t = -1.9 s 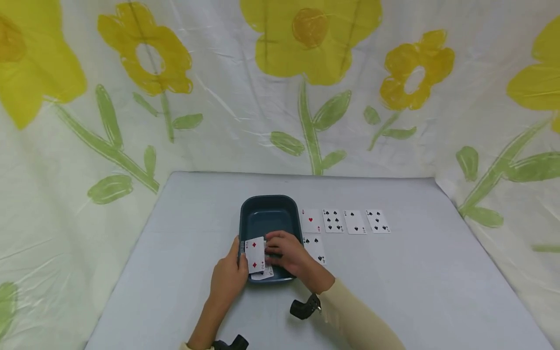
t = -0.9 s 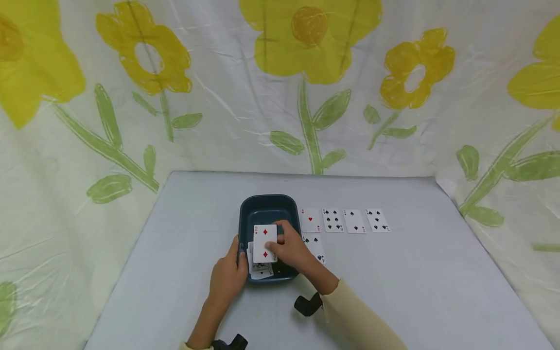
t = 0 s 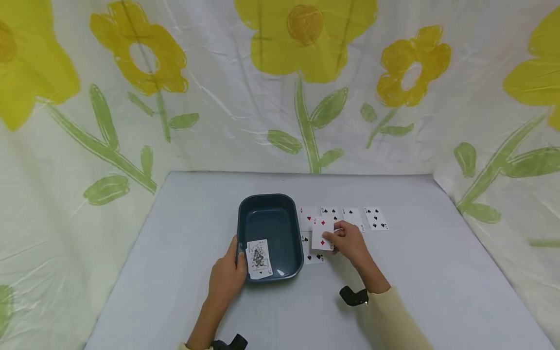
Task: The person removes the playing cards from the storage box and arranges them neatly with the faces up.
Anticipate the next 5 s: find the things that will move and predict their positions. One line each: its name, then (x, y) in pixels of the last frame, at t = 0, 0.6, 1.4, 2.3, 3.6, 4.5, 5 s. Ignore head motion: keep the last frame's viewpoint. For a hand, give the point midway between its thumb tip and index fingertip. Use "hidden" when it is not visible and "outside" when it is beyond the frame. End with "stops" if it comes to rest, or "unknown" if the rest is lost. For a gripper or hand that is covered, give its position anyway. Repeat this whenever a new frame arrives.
two of diamonds playing card: (323, 233) (338, 244) stops
joker playing card: (258, 259) (258, 259) (258, 259) (255, 259) (248, 257) (243, 255) (248, 253)
right hand: (324, 234) (339, 242) (330, 234) (265, 233) (257, 238) (257, 241) (251, 246)

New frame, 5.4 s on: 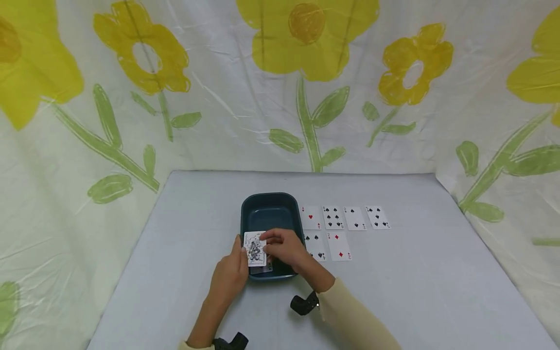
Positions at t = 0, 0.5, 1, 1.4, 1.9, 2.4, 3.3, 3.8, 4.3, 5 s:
joker playing card: (255, 249) (273, 239) (330, 240) (361, 248) stops
three of spades playing card: (261, 268) (261, 268) (261, 268) (261, 268) (261, 268) (261, 268) (263, 258) (254, 259) (254, 258) (252, 254)
right hand: (257, 245) (278, 235) (336, 229) (365, 238) (368, 237) (358, 233) (265, 242) (257, 245) stops

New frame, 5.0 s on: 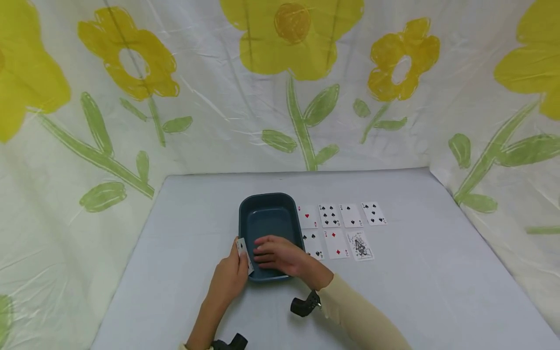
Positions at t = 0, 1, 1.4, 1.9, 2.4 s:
three of spades playing card: (245, 256) (285, 230) (332, 230) (380, 239) (384, 240)
right hand: (252, 247) (290, 228) (339, 227) (386, 238) (392, 240)

